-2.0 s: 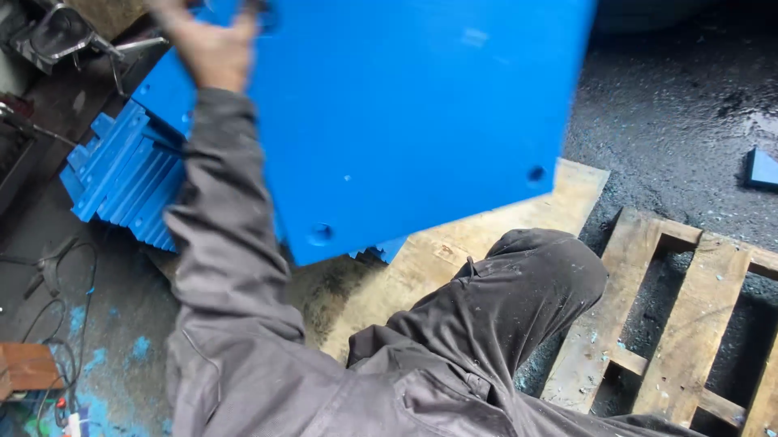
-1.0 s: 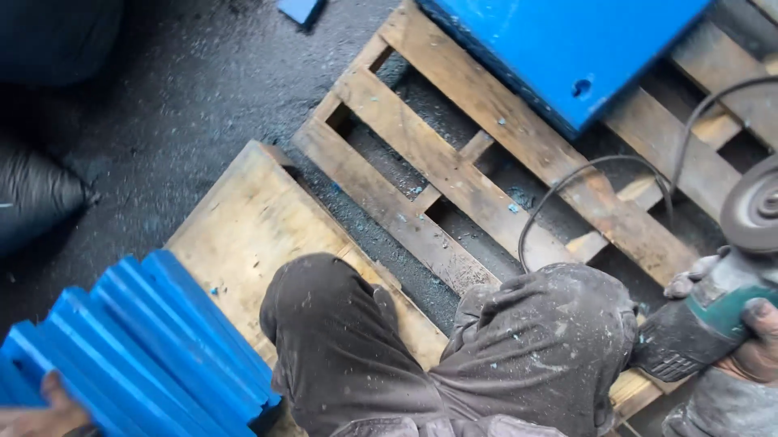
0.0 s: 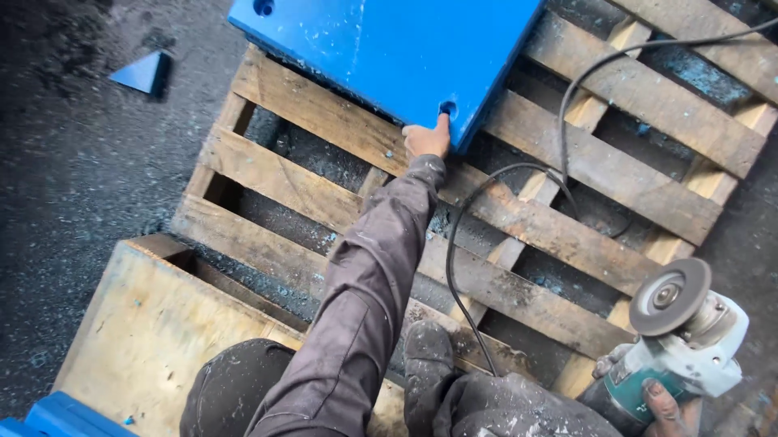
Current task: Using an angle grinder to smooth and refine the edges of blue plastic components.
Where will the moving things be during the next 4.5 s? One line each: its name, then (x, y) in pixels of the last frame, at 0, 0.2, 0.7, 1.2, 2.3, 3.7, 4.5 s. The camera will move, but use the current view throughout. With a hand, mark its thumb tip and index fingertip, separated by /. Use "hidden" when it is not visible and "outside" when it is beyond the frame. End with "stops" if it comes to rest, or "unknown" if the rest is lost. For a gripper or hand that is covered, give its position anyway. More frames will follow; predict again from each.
blue plastic panel with corner holes: (395, 42) (400, 45) (379, 87) (261, 364) (214, 289) (209, 281) (147, 341)
teal and gray angle grinder: (663, 358) (662, 352) (678, 340) (652, 318) (530, 88) outside (231, 234)
left hand: (446, 114)/(413, 132) (420, 127)/(393, 141) (327, 184)/(318, 173) (201, 366)/(159, 331) (223, 303)/(191, 295) (220, 294)/(193, 292) (201, 315)/(164, 311)
right hand: (648, 386)/(664, 352) (655, 378)/(672, 344) (673, 373)/(661, 333) (643, 347)/(627, 320) (500, 163)/(564, 54) (492, 57)/outside (290, 283)/(249, 222)

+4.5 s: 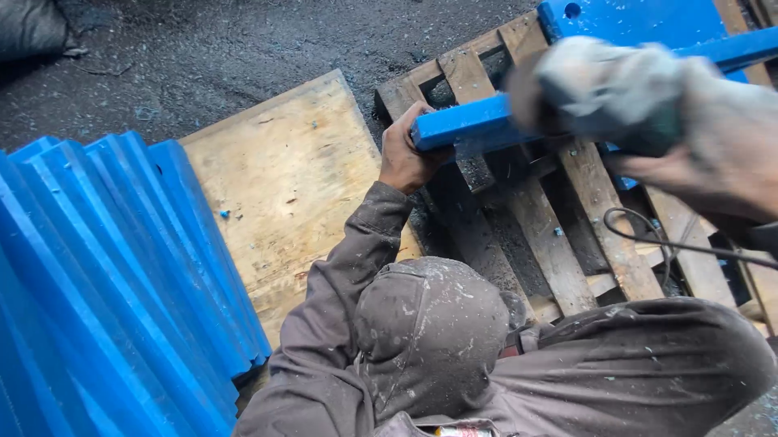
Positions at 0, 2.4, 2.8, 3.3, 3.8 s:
blue plastic panel with corner holes: (498, 124) (559, 117) (557, 133) (597, 123) (625, 96)
teal and gray angle grinder: (626, 103) outside (528, 83) hidden hidden
left hand: (455, 149)/(438, 122) (454, 151)/(447, 135) (464, 150)/(452, 128) (455, 157)/(447, 138) (488, 133)/(468, 102)
right hand: (619, 166)/(674, 103) (758, 139)/(755, 92) (626, 92)/(651, 41) unknown

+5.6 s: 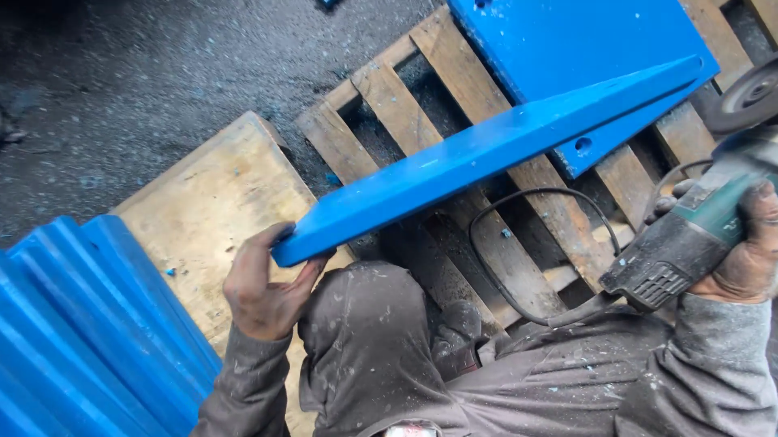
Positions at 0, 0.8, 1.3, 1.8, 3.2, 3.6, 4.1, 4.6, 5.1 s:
blue plastic panel with corner holes: (480, 155) (451, 163) (481, 186) (535, 158) (463, 154) (464, 152) (485, 170) (459, 161) (573, 229)
teal and gray angle grinder: (717, 206) (740, 228) (755, 241) outside (621, 152) (640, 135) (770, 202) (691, 349) (694, 352)
left hand: (326, 253)/(291, 226) (317, 285)/(315, 245) (598, 137)/(615, 108) (570, 99)/(599, 58) (429, 150)/(430, 143) (431, 142)/(430, 143) (468, 198)/(456, 161) (575, 146)/(585, 102) (466, 210)/(441, 171)

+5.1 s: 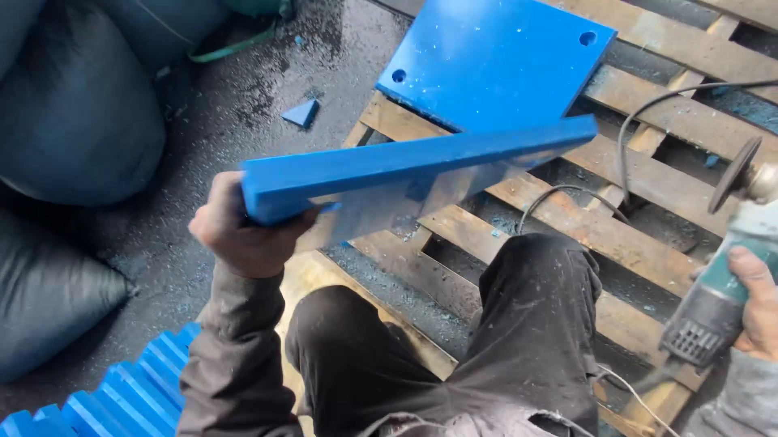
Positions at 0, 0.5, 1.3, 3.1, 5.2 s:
blue plastic panel with corner holes: (419, 182) (388, 198) (375, 194) (377, 188) (362, 262)
teal and gray angle grinder: (735, 261) (734, 193) (722, 131) outside (285, 211)
left hand: (322, 199)/(277, 180) (287, 233)/(268, 226) (274, 227)/(253, 222) (311, 197)/(249, 194) (263, 276)/(258, 263)
right hand: (739, 264)/(713, 278) (707, 225)/(715, 202) (671, 191)/(698, 122) (755, 225)/(769, 208) (295, 244)/(300, 196)

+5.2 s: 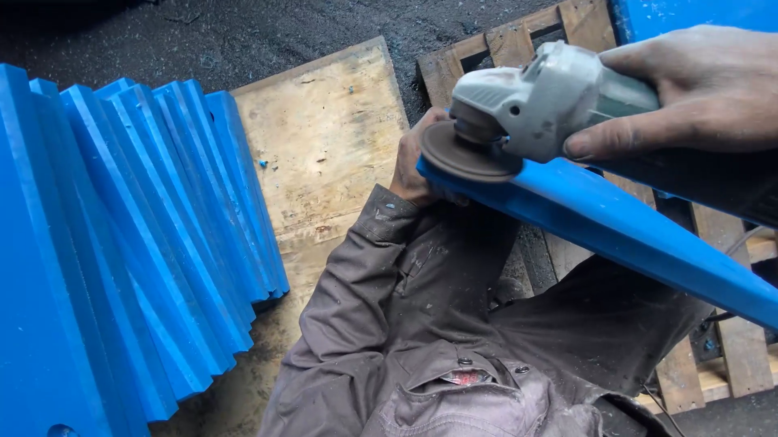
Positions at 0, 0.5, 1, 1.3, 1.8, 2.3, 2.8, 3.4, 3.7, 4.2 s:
blue plastic panel with corner holes: (608, 225) (570, 208) (666, 255) (655, 236) outside (609, 214) (589, 223) (506, 182) (458, 172) (650, 238)
teal and gray angle grinder: (583, 109) (687, 247) outside outside outside outside outside (652, 235) (579, 205) outside
left hand: (466, 148)/(461, 127) (455, 188)/(452, 128) (731, 347)/(775, 288) outside (773, 304)/outside (468, 164)/(457, 121) (472, 179)/(471, 156) (485, 189)/(481, 162) (481, 192)/(476, 164) (500, 198)/(511, 159)

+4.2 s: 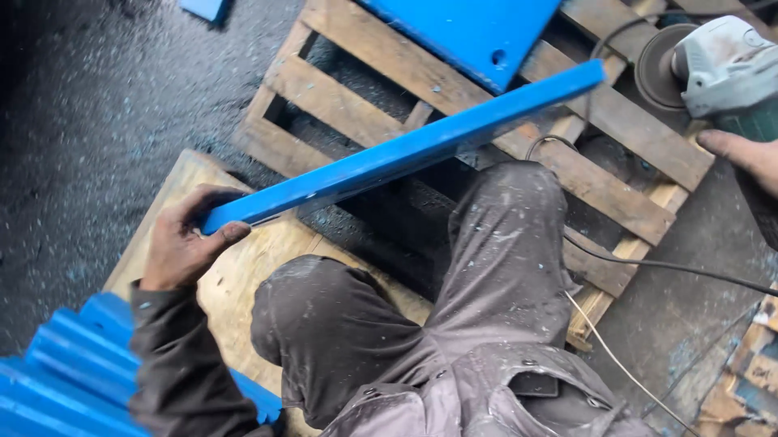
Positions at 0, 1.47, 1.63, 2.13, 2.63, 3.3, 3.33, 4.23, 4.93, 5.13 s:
blue plastic panel with corner holes: (407, 152) (376, 166) (377, 158) (366, 162) (374, 154) (402, 99) (399, 99) (331, 130) (339, 123) (345, 115)
teal and gray angle grinder: (735, 91) (462, 63) (329, 94) (462, 51) (736, 74) (676, 206) (680, 203) outside outside outside
left hand: (258, 230)/(245, 194) (244, 223)/(246, 213) (266, 222)/(245, 209) (239, 223)/(235, 205) (456, 162)/(429, 114) (418, 97)/(381, 32) (392, 106)/(344, 38) (252, 199)/(229, 180) stops
right hand: (692, 145)/(693, 115) (487, 95)/(477, 58) (344, 126)/(346, 80) (499, 81)/(499, 39) (705, 124)/(726, 99) (692, 201)/(667, 195) (700, 198)/(672, 193) (581, 69)/outside (598, 28)/outside (624, 3)/outside

